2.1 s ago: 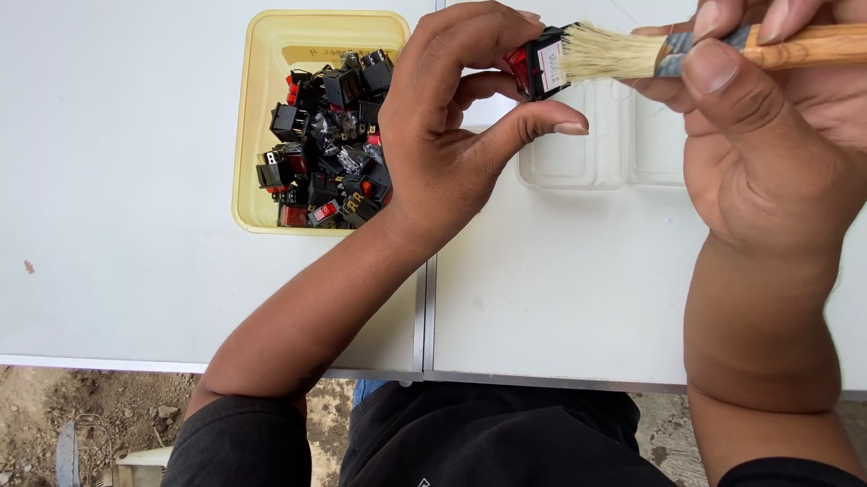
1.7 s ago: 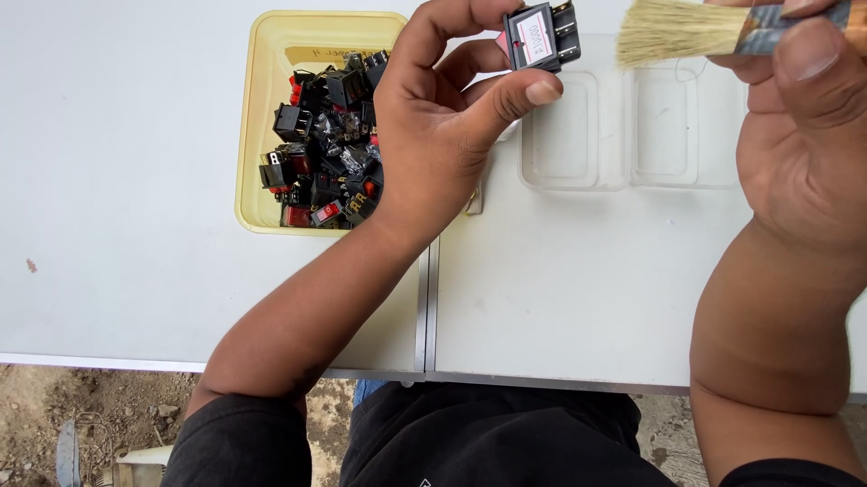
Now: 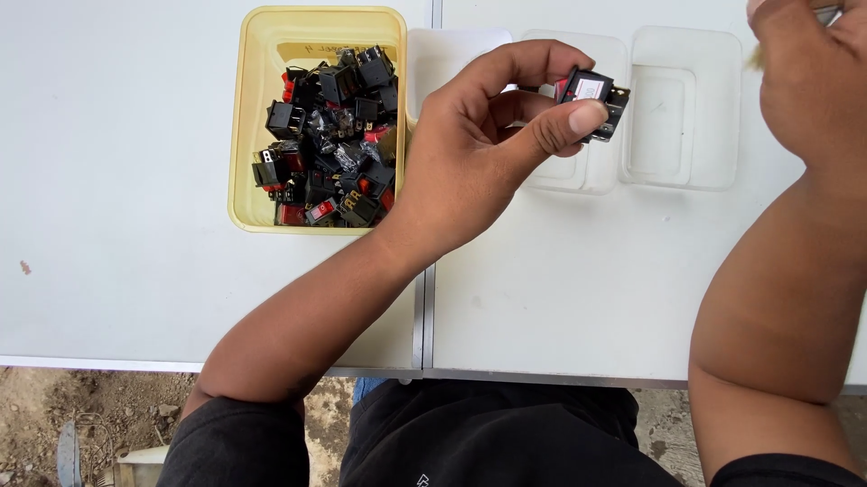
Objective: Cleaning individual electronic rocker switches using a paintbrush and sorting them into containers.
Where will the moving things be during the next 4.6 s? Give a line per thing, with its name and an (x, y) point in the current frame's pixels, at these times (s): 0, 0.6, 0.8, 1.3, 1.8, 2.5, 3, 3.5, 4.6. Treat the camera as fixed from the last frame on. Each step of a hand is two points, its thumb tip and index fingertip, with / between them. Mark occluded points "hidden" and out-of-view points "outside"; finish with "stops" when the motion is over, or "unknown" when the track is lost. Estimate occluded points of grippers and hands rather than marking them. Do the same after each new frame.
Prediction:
black and red rocker switch: (591, 101) (587, 107) (583, 105) (584, 107) (580, 107) (436, 26) outside (444, 43) (560, 73)
wooden paintbrush with red tip: (820, 19) (650, 81) (648, 87) (644, 88) (672, 72) (635, 97) (632, 96) (629, 97) (793, 20)
clear plastic container: (683, 108) (676, 84) (676, 99) (673, 105) stops
left hand: (586, 113)/(580, 67) (602, 129)/(584, 88) (597, 126)/(580, 82) (597, 126)/(579, 89) (592, 126)/(574, 82) (448, 89)/(398, 1) (365, 7)/outside (474, 106)/outside (571, 114)/(552, 26)
right hand: (770, 9)/(826, 60) (618, 99)/(654, 116) (622, 99)/(643, 124) (619, 94)/(627, 136) (624, 53)/(649, 104) (616, 103)/(631, 119) (613, 100)/(631, 64) (611, 98)/(623, 71) outside/(751, 11)

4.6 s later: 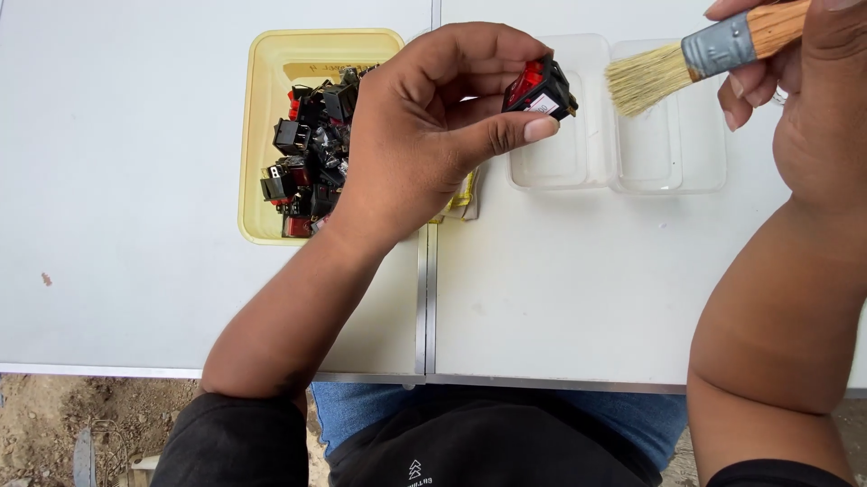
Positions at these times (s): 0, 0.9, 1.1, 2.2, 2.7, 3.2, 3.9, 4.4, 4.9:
black and red rocker switch: (539, 91) (530, 83) (538, 85) (556, 132) (603, 76) (555, 88) (534, 65) (530, 91) (548, 92)
wooden paintbrush with red tip: (769, 30) (724, 37) (748, 31) (667, 116) (710, 59) (697, 38) (783, 75) (733, 143) (768, 75)
left hand: (551, 129)/(531, 47) (551, 120)/(524, 25) (553, 121)/(524, 23) (554, 159)/outside (603, 158)/(588, 36) (567, 117)/(565, 61) (556, 117)/(528, 28) (552, 126)/(548, 45) (564, 133)/(557, 50)
right hand: outside/(731, 21) (747, 11)/(704, 38) (708, 12)/(685, 17) (566, 130)/(571, 85) (638, 67)/(596, 42) outside/(640, 22) (734, 104)/(715, 85) (678, 141)/(654, 144) (730, 102)/(703, 112)

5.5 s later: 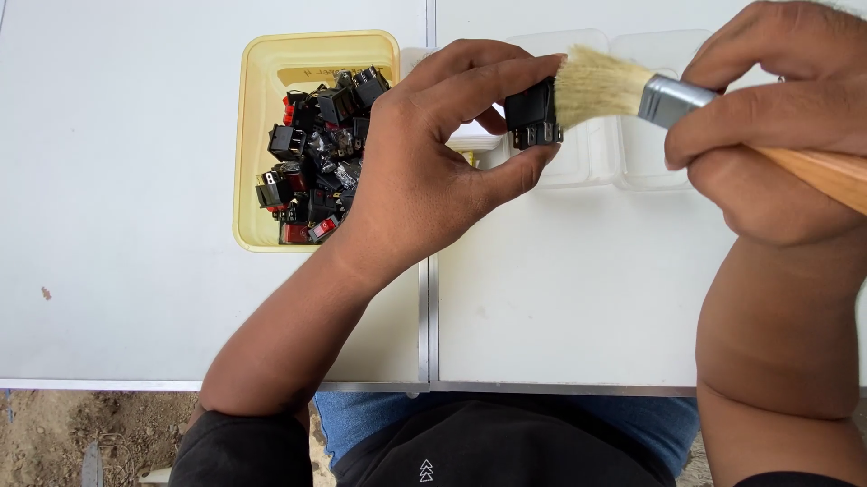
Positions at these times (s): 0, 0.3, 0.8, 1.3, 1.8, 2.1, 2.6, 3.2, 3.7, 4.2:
black and red rocker switch: (532, 111) (532, 117) (516, 46) (545, 71) (536, 77) (521, 46) (508, 44) (492, 37) (503, 42) (503, 40)
wooden paintbrush with red tip: (745, 129) (740, 146) (768, 130) (732, 165) (752, 98) (742, 154) (679, 154) (700, 136) (764, 57) (757, 66)
left hand: (545, 148)/(562, 67) (544, 149)/(562, 70) (487, 48)/(522, 7) (532, 93)/(547, 35) (530, 92)/(542, 29) (491, 49)/(510, 33) (483, 44)/(479, 64) (470, 38)/(464, 55) (477, 41)/(474, 49) (482, 45)/(469, 50)
right hand: (705, 128)/(673, 150) (706, 123)/(680, 153) (717, 149)/(701, 175) (698, 148)/(671, 173) (699, 118)/(675, 134) (686, 159)/(670, 191) (647, 112)/(607, 139) (630, 114)/(616, 148) (721, 54)/(713, 66) (736, 62)/(707, 89)

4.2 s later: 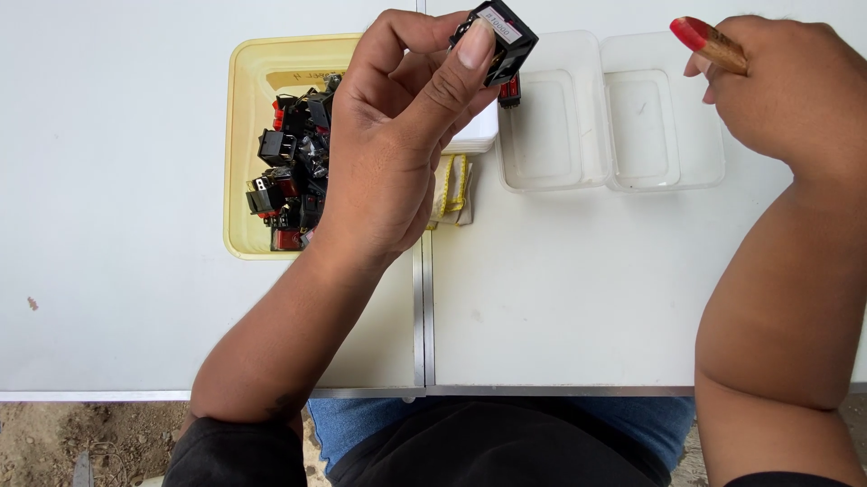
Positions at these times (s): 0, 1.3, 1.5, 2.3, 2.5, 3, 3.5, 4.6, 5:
black and red rocker switch: (497, 42) (510, 63) (505, 59) (468, 49) (449, 51) (448, 116) (564, 287) (525, 224) (523, 219)
wooden paintbrush with red tip: (745, 65) (635, 89) (627, 99) (626, 104) (645, 105) (660, 188) (661, 194) (598, 245) (603, 247)
left hand: (476, 47)/(463, 52) (502, 79)/(478, 52) (495, 74)/(475, 44) (456, 76)/(419, 51) (433, 86)/(397, 53) (475, 152)/(451, 75) (571, 297)/(580, 277) (513, 232)/(527, 178) (511, 225)/(526, 189)
right hand: (725, 61)/(697, 87) (614, 103)/(617, 148) (596, 106)/(619, 144) (566, 110)/(616, 139) (583, 103)/(640, 143) (572, 211)/(602, 132) (615, 179)/(600, 164) (530, 241)/(532, 210) (547, 236)/(537, 225)

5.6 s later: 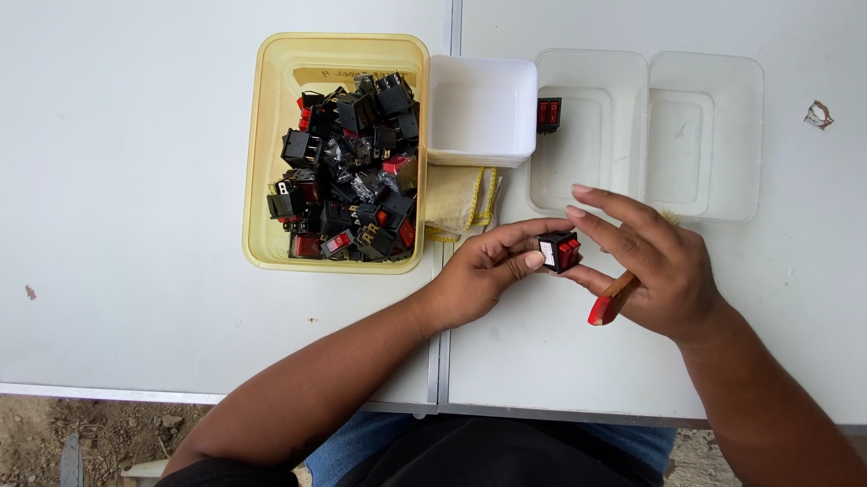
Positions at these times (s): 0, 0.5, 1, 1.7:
black and red rocker switch: (559, 252) (570, 149) (605, 111) (578, 86)
wooden paintbrush with red tip: (637, 271) (628, 150) (667, 131) (782, 169)
left hand: (541, 255)/(562, 218) (564, 295)/(564, 299) stops
right hand: (563, 257)/(567, 229) (565, 173)/(566, 143) (596, 131)/(605, 92) (684, 161)/(712, 123)

